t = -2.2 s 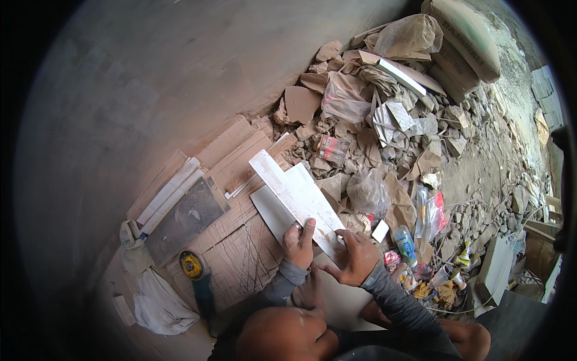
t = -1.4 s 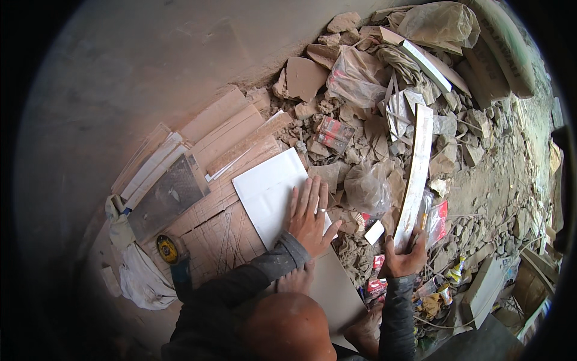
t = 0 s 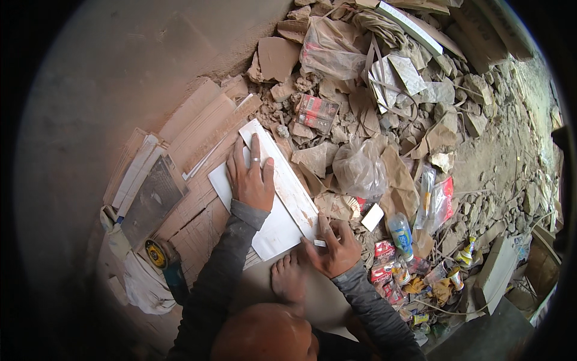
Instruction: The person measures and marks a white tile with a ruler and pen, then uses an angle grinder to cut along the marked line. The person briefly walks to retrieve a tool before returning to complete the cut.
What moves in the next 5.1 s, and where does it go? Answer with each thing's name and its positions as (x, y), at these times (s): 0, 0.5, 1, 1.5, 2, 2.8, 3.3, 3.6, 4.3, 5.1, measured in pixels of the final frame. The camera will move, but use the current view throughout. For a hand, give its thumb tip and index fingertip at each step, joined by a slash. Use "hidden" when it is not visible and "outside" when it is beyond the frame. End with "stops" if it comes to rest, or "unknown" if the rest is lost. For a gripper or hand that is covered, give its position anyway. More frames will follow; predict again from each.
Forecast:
long white straightedge tile strip: (283, 180) (282, 182) (291, 190) (295, 193) (295, 194) (298, 197) (295, 194) (294, 197) (296, 202) (296, 206)
small flat metal marking tool: (319, 244) (319, 242) (330, 249) (329, 255) (330, 261) hidden hidden hidden hidden hidden
left hand: (270, 160)/(254, 135) (286, 182)/(259, 153) (254, 146)/(242, 129) (263, 146)/(259, 138) (265, 152)/(262, 143) (265, 155)/(255, 142) (265, 152)/(257, 144) (262, 147)/(256, 140) (260, 144)/(255, 141) (269, 157)/(253, 135)
right hand: (310, 240)/(322, 215) (309, 242)/(323, 215) (318, 251)/(331, 223) (318, 252)/(335, 228) (319, 256)/(336, 231) (322, 259)/(344, 236) (323, 246)/(335, 236) (330, 235)/(331, 234) (325, 229)/(325, 228) (321, 227)/(321, 228)

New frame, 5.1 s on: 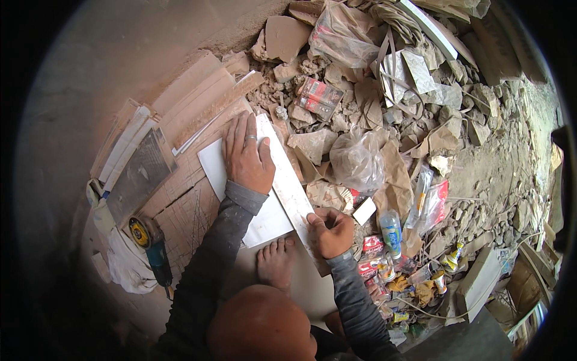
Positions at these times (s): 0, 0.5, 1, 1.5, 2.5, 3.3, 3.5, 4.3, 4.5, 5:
small flat metal marking tool: hidden hidden hidden (332, 218) (317, 220) (308, 204) (316, 216) (288, 162) (286, 158) (271, 129)
left hand: (266, 138)/(251, 113) (293, 188)/(266, 141) (294, 193)/(265, 140) (292, 194)/(264, 140) (292, 193)/(264, 141) (292, 195)/(264, 141) (292, 194)/(264, 140) (277, 189)/(264, 142) (277, 188)/(264, 142) (286, 196)/(263, 144)
right hand: (312, 216)/(311, 216) (310, 214)/(310, 214) (309, 212)/(310, 213) (337, 231)/(337, 225) (322, 236)/(324, 228) (316, 223)/(316, 216) (320, 228)/(321, 221) (295, 177)/(296, 176) (290, 169)/(291, 169) (273, 139)/(277, 140)

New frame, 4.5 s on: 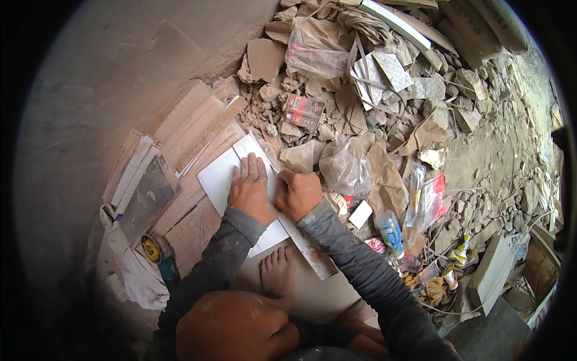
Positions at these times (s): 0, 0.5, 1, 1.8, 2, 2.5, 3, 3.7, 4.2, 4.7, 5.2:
small flat metal marking tool: (276, 171) (260, 147) (257, 142) (254, 137) (273, 167) (260, 149) (276, 170) (283, 176) (292, 195) (296, 198) (296, 203)
left hand: (273, 200)/(256, 159) (282, 207)/(256, 161) (285, 207)/(259, 176) (285, 208)/(260, 176) (277, 202)/(256, 160) (280, 203)/(257, 158) (282, 203)/(254, 155) (273, 197)/(255, 156) (283, 201)/(254, 154) (286, 203)/(254, 154) (287, 205)/(254, 154)
right hand: (280, 182)/(282, 181) (263, 156)/(267, 156) (259, 151)/(264, 152) (256, 144)/(260, 145) (279, 177)/(282, 176) (264, 159)/(268, 160) (278, 177)/(283, 177) (289, 185)/(292, 185) (300, 206)/(304, 206) (306, 210)/(308, 208) (302, 213)/(305, 214)

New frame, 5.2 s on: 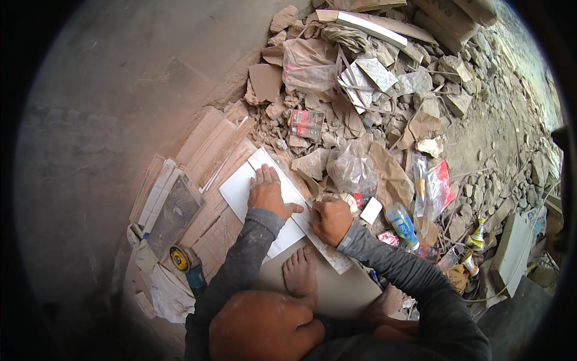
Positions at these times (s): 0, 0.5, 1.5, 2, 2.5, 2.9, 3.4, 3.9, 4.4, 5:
white rectangular tile: (262, 202) (262, 203) (263, 203) (263, 204) (263, 204) (263, 204) (257, 204) (257, 205) (247, 214) (256, 215)
long white straightedge tile strip: (298, 211) (297, 214) (293, 204) (291, 199) (216, 210) (202, 225) (208, 227) (206, 227) (211, 238) (211, 238)
small flat metal marking tool: (310, 207) (290, 181) (310, 215) (320, 231) (259, 248) (230, 244) (239, 252) stops
teal angle grinder with yellow disc: (192, 275) (192, 275) (192, 275) (192, 275) (192, 275) (192, 275) (192, 275) (192, 275) (204, 268) (191, 246)
left hand: (302, 209)/(267, 167) (289, 206)/(268, 168) unknown
right hand: (315, 214)/(318, 214) (295, 190)/(297, 189) (358, 249)/(361, 251) (316, 250)/(333, 226) (263, 266)/(268, 244) (243, 253)/(235, 236) (268, 205)/(261, 170) (299, 268)/(278, 236) (292, 242)/(279, 207) (214, 288)/(214, 252)

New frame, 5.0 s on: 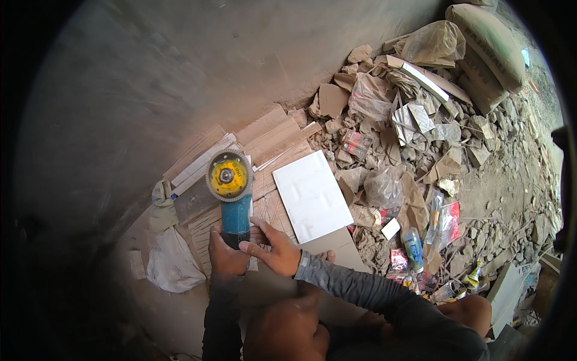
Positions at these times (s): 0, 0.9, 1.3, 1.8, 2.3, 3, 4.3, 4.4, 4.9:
white rectangular tile: (312, 196) (312, 196) (309, 187) (320, 187) (320, 187) (320, 187) (313, 209) stops
teal angle grinder with yellow disc: (234, 209) (349, 172) (376, 179) (376, 196) (348, 189) (308, 188) (308, 168) stops
left hand: (254, 240)/(230, 230) (362, 220)/(344, 207) (342, 226)/(339, 206) (284, 151)/(275, 142) (357, 256)/(358, 223) (338, 246)/(336, 216) (298, 184)/(290, 168) (300, 188)/(293, 171) (299, 185)/(292, 165)
right hand: (247, 250)/(256, 220) (337, 182)/(354, 181) (366, 188)/(379, 187) (369, 205)/(376, 203) (339, 200)/(351, 196) (297, 205)/(321, 197) (306, 196)/(323, 181) stops

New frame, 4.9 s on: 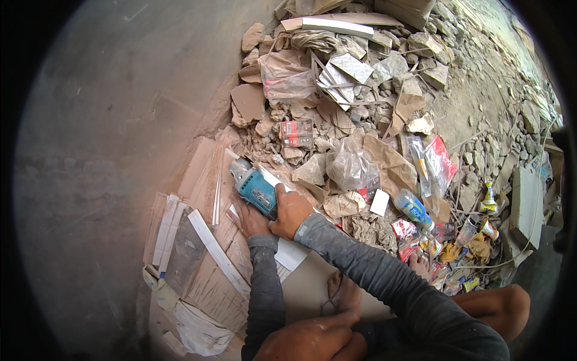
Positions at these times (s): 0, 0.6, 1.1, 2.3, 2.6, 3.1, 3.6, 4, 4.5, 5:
white rectangular tile: (283, 235) (265, 229) (262, 228) (259, 227) (274, 230) (281, 233) stops
teal angle grinder with yellow disc: (257, 190) (268, 188) (297, 162) (288, 170) (261, 180) (256, 186) (256, 186) (255, 186) (255, 186) hidden
left hand: (263, 205)/(246, 190) (249, 212)/(231, 200) (292, 255)/(262, 247) (282, 247)/(255, 236) (253, 199)/(237, 186) stops
right hand: (274, 220)/(283, 195) (280, 221)/(291, 194) (302, 196)/(314, 170) (296, 203)/(309, 176) (274, 210)/(286, 183) (269, 215)/(280, 191) stops

